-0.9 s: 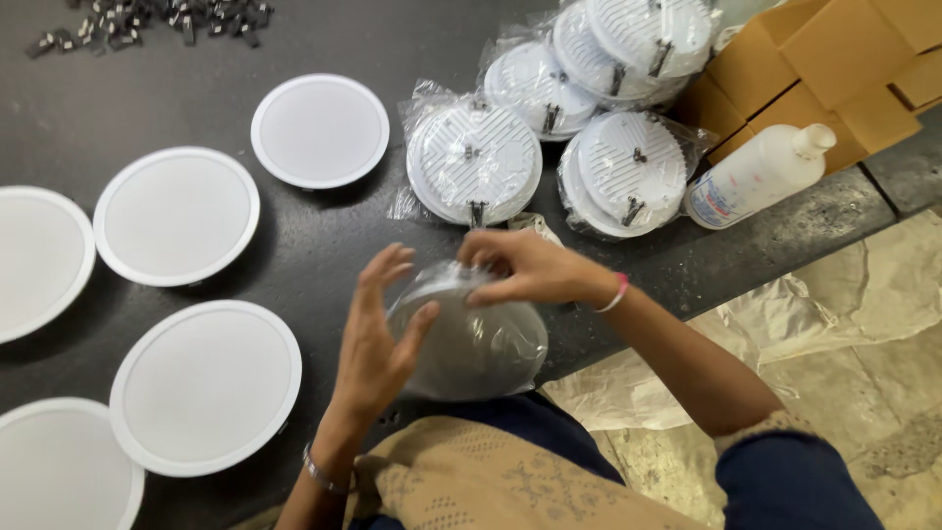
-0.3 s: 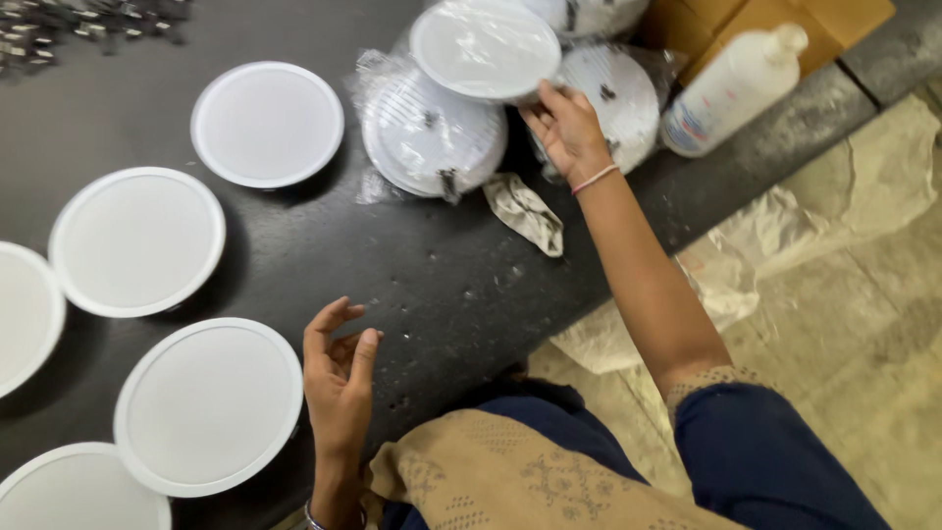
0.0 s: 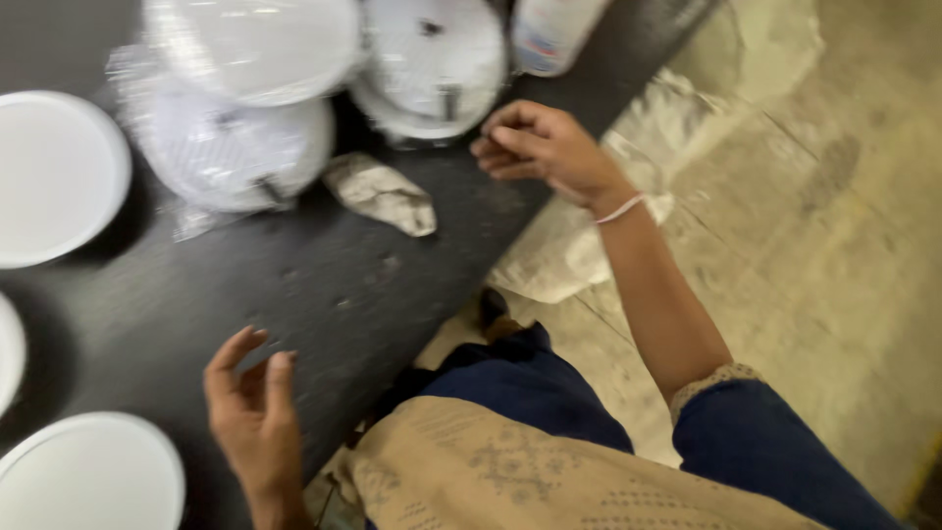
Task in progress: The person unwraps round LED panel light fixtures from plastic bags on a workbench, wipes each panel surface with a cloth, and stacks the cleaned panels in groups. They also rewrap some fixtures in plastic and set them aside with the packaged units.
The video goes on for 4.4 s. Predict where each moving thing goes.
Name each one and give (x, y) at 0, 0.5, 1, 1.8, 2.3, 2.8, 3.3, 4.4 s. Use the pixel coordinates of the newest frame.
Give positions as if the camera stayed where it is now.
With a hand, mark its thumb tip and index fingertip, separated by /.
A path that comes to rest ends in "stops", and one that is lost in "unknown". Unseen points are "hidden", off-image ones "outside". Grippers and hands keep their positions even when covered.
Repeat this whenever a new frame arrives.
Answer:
empty clear plastic bag: hidden hidden hidden (627, 191) (398, 251) (330, 298) (325, 283) (313, 271)
left hand: (278, 357)/(248, 330) (512, 276)/(507, 254) (499, 345)/(486, 327) (567, 181)/(570, 175) (296, 328)/(292, 322) (306, 394)/(306, 373) (320, 373)/(303, 374) (387, 270)/(326, 242)
right hand: (505, 132)/(495, 133) (591, 239)/(599, 241) (540, 203)/(545, 191) (670, 162)/(683, 148) (436, 186)/(404, 173) (430, 296)/(417, 291) (415, 274)/(369, 274) (439, 270)/(397, 258)

